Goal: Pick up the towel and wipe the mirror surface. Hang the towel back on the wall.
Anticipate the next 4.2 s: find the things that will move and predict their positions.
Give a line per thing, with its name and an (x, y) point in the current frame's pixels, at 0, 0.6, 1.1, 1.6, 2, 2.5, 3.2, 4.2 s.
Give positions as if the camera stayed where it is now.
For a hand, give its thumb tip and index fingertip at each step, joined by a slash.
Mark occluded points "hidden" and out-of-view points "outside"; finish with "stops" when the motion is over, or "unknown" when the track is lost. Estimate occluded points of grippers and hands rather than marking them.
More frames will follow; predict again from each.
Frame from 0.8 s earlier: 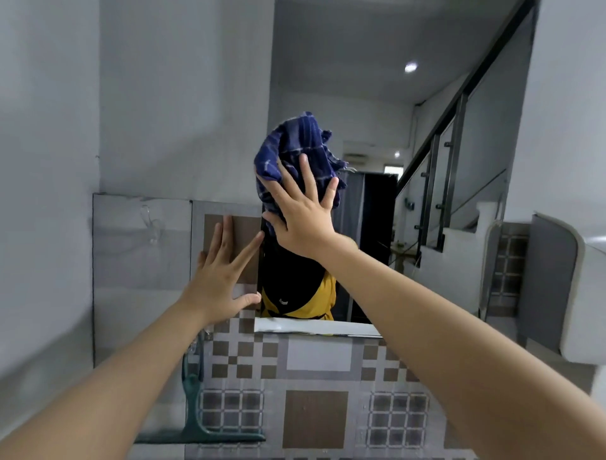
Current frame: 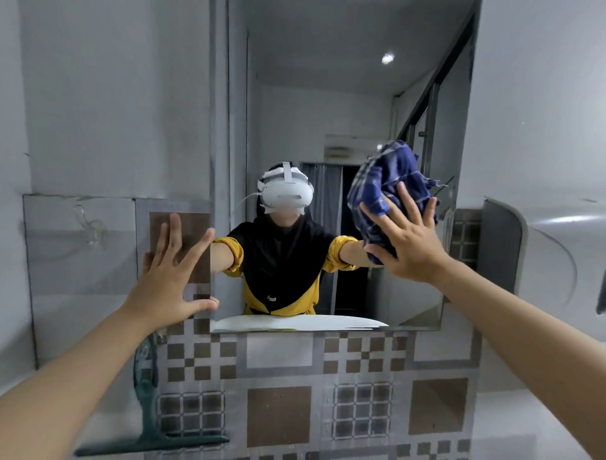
blue plaid towel: (393, 194) (414, 240) (328, 240) (259, 212) (284, 227) (414, 261) (351, 307) (115, 303)
left hand: (220, 307)/(209, 227) (219, 306)/(208, 227) (220, 303)/(207, 231) (212, 313)/(201, 257) (210, 316)/(207, 262) (208, 318)/(207, 263) (209, 317)/(207, 263) (109, 271)/(116, 269)
right hand: (366, 242)/(362, 199) (365, 244)/(404, 216) (277, 252)/(311, 219) (218, 250)/(225, 211) (254, 275)/(256, 240) (378, 286)/(403, 246) (308, 314)/(352, 290) (140, 315)/(133, 288)

